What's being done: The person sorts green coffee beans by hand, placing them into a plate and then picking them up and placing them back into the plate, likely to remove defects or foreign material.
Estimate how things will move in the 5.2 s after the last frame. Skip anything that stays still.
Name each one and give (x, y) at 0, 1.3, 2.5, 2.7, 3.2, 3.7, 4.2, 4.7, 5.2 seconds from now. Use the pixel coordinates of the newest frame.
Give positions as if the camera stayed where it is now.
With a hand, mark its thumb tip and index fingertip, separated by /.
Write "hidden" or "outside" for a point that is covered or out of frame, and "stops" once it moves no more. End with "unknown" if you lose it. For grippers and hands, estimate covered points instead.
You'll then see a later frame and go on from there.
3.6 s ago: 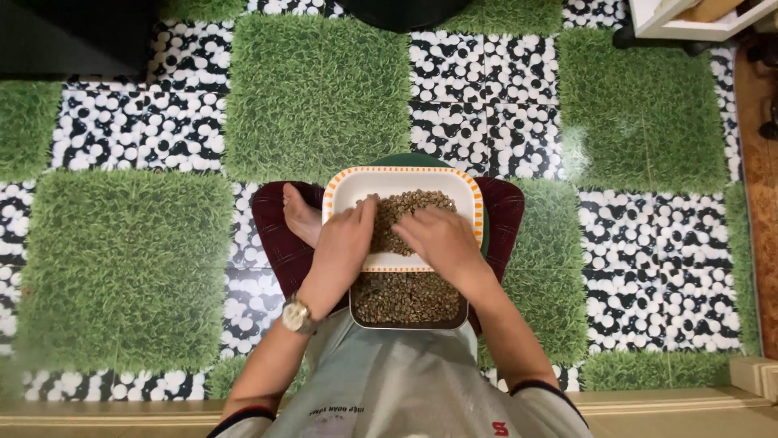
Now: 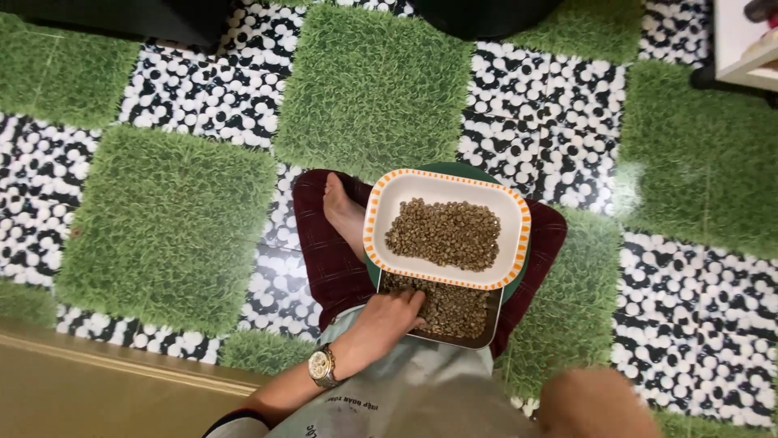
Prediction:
left hand: (421, 321)/(412, 307) (411, 313)/(417, 308) (427, 304)/(428, 303) (413, 258)/(418, 259) (403, 218)/(414, 203) (399, 251)/(406, 241) (419, 328)/(417, 306) (427, 317)/(428, 302) (426, 309)/(432, 302)

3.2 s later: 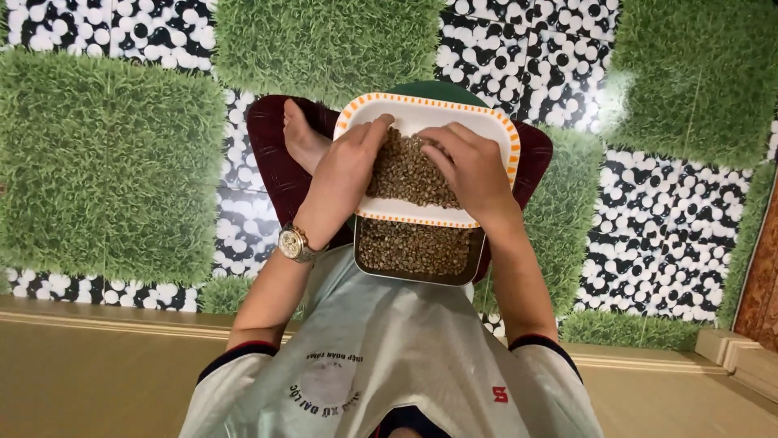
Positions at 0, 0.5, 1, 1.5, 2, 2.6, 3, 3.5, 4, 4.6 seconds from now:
handful of green coffee beans: hidden hidden hidden hidden (414, 238) (411, 237) (414, 217) (408, 156) (404, 147) (399, 148)
left hand: (377, 139)/(389, 119) (375, 181)/(382, 168) (400, 259)/(397, 237) (409, 250)/(409, 233) (409, 244)/(415, 235) (401, 234)/(414, 222) (396, 204)/(421, 208) (384, 140)/(420, 126) (375, 136)/(410, 115) (373, 140)/(406, 120)
right hand: (424, 148)/(420, 138) (441, 142)/(434, 124) (434, 262)/(434, 237) (423, 248)/(423, 231) (426, 245)/(422, 232) (427, 238)/(422, 229) (431, 212)/(416, 202) (423, 162)/(410, 139) (420, 156)/(421, 140) (420, 155)/(422, 148)

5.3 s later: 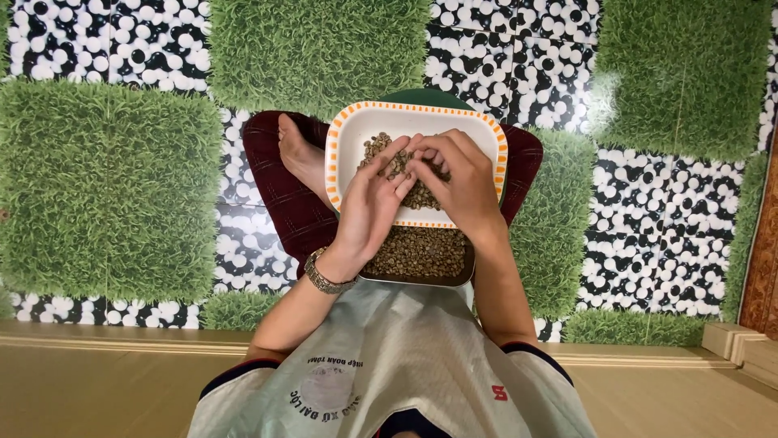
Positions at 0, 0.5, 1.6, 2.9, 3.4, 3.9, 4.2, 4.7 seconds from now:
left hand: (377, 160)/(405, 137) (380, 163)/(408, 140) (381, 167)/(411, 143) (379, 164)/(407, 139) (382, 148)/(398, 123) (385, 163)/(408, 129) (414, 232)/(409, 234) (404, 250)/(402, 242)
right hand: (414, 158)/(417, 148) (426, 149)/(424, 143) (431, 145)/(432, 139) (411, 166)/(410, 163) (441, 219)/(440, 219) (435, 255)/(439, 258) (427, 252)/(425, 231) (414, 245)/(411, 229)

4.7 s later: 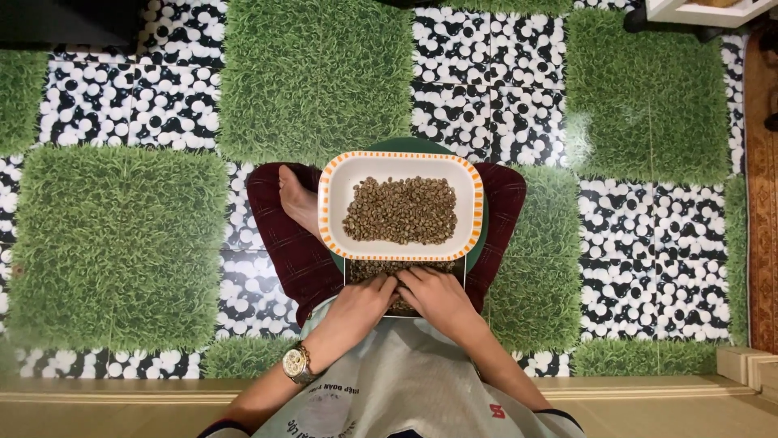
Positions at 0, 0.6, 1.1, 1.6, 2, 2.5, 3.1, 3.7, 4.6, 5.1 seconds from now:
left hand: (391, 295)/(390, 288) (391, 291)/(392, 277) (392, 285)/(391, 282) (394, 281)/(390, 284) (399, 284)/(385, 290) (401, 292)/(393, 297) (397, 294)/(396, 299) (390, 230)/(387, 230) (388, 288)/(390, 282) (390, 288)/(385, 265)
right hand: (400, 289)/(397, 275) (402, 288)/(400, 283) (405, 285)/(406, 285) (406, 284)/(409, 283) (409, 286)/(408, 281) (420, 240)/(419, 237) (419, 263)/(416, 257) (399, 284)/(404, 270) (426, 261)/(423, 258) (423, 251)/(423, 242)

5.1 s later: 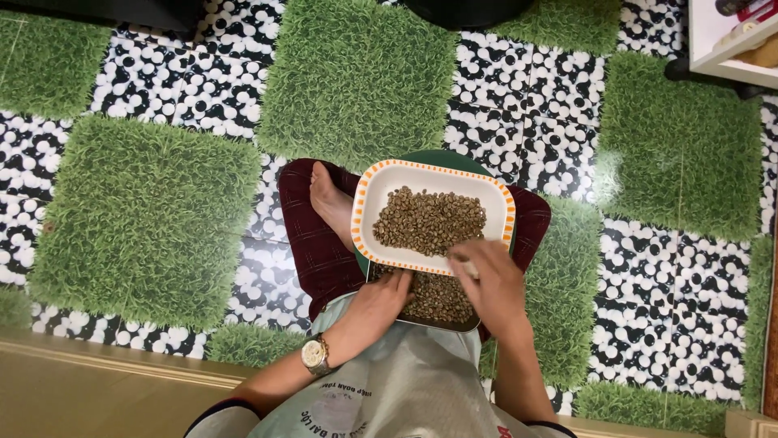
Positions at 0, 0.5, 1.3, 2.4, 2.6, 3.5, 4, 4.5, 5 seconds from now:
left hand: (409, 295)/(407, 271) (399, 298)/(410, 284) (411, 302)/(408, 300) (414, 307)/(413, 307) (416, 308)/(412, 308) (406, 240)/(401, 233) (396, 297)/(405, 277) (397, 295)/(411, 284) (410, 295)/(410, 294)
right hand: (450, 260)/(452, 252) (431, 299)/(440, 278) (426, 301)/(431, 292) (431, 305)/(431, 299) (432, 308)/(434, 302) (440, 289)/(453, 289) (414, 296)/(417, 285) (416, 293)/(417, 291) (421, 296)/(423, 295)

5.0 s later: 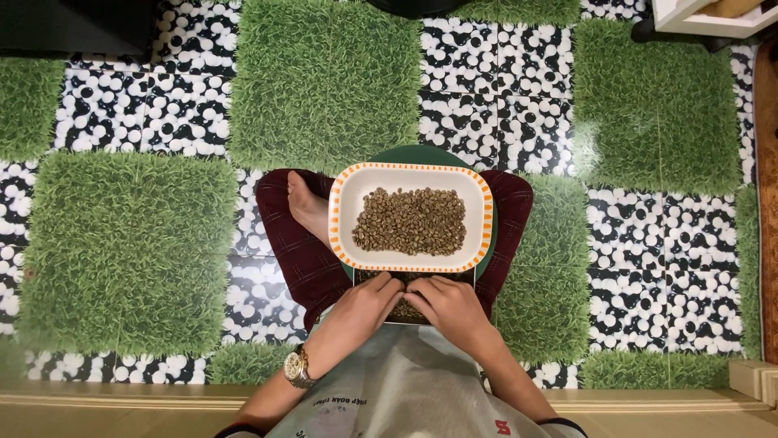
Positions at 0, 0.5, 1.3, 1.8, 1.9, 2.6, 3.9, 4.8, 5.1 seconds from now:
left hand: (398, 293)/(399, 292) (389, 248)/(382, 252) (387, 255)/(386, 243) (386, 302)/(383, 296) (381, 304)/(384, 293) (388, 300)/(390, 290) (397, 266)/(396, 264) (404, 263)/(404, 249) (406, 328)/(400, 316)
right hand: (410, 293)/(411, 291) (423, 259)/(425, 264) (403, 295)/(407, 277) (405, 298)/(409, 291) (406, 301)/(411, 293) (412, 307)/(411, 297) (437, 261)/(440, 254) (412, 298)/(423, 277) (411, 303)/(409, 283)

